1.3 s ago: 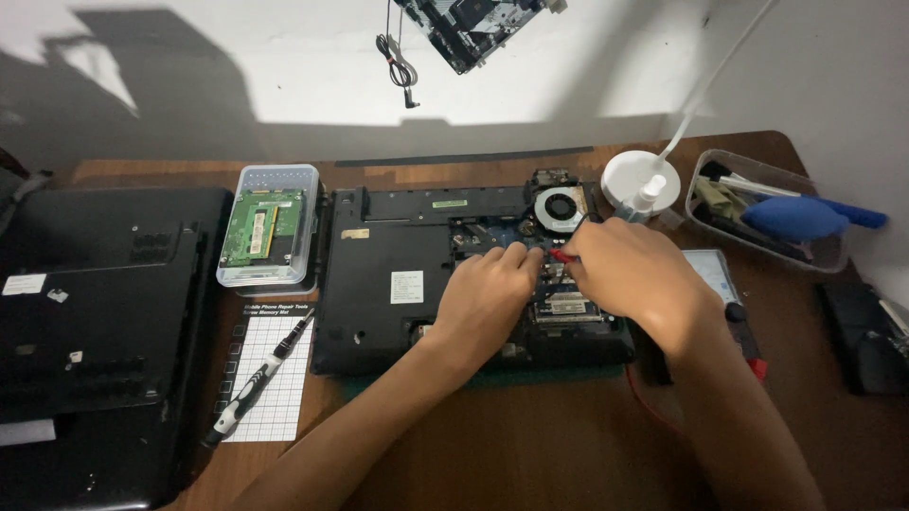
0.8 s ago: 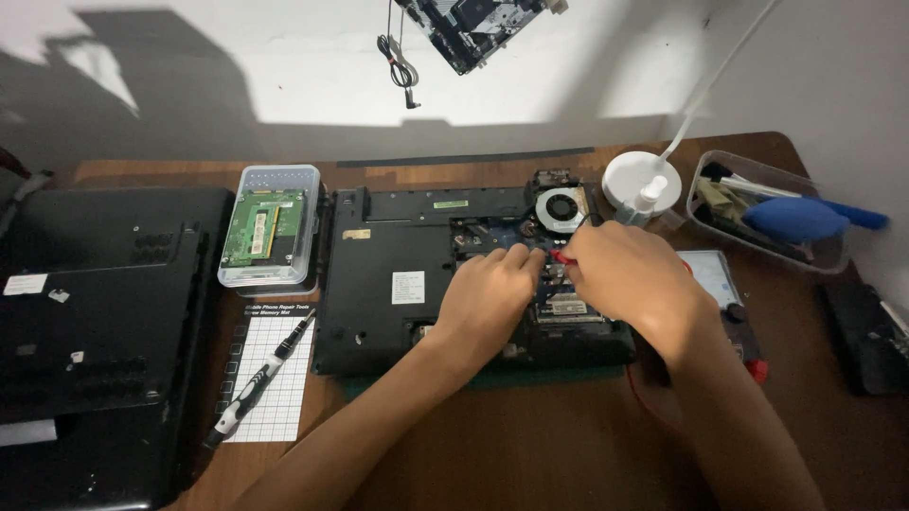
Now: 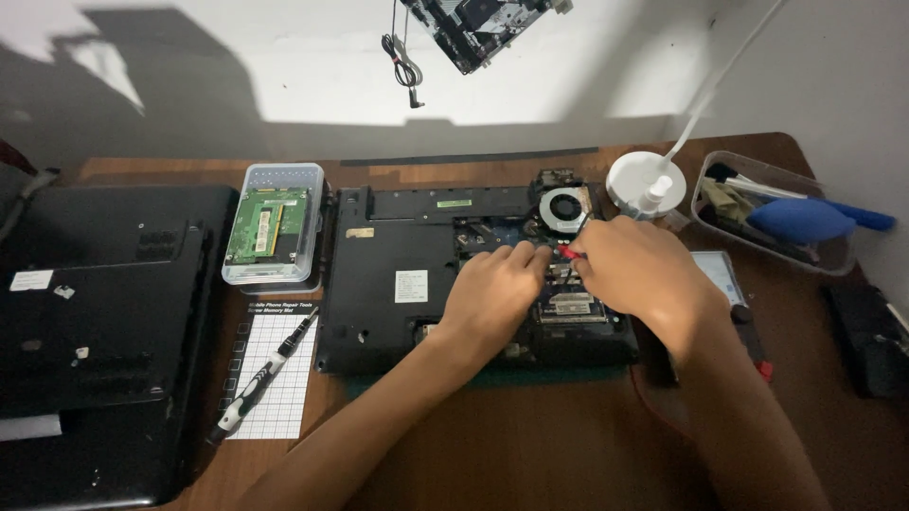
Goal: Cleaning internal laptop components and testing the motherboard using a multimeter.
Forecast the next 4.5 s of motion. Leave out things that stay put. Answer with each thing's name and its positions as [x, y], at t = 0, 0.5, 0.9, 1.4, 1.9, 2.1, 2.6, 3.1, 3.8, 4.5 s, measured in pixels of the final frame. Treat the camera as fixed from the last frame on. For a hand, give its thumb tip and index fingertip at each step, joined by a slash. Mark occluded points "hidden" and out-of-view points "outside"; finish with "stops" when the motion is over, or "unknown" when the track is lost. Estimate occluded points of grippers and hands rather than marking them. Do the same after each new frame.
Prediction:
red multimeter probe: [570, 253] [567, 252] [567, 254] [570, 249] [569, 248] [570, 248] [571, 250] [581, 257] [580, 256] [590, 253]
black multimeter probe: [547, 271] [547, 272] [547, 272] [548, 270] [549, 269] [550, 269] [554, 270] [560, 271] [561, 271] [570, 267]
left hand: [532, 267]/[536, 259] [529, 264]/[533, 261] [529, 264]/[535, 259] [536, 262]/[540, 254] [544, 259]/[538, 258] [540, 259]/[541, 254] [534, 264]/[541, 259] [540, 280]/[553, 260] [534, 277]/[549, 263] [540, 283]/[557, 272]
right hand: [584, 260]/[605, 283] [587, 263]/[609, 285] [584, 263]/[605, 287] [587, 256]/[611, 285] [586, 258]/[610, 284] [587, 260]/[610, 284] [586, 259]/[610, 287] [597, 263]/[618, 292] [594, 266]/[613, 291] [599, 260]/[593, 261]

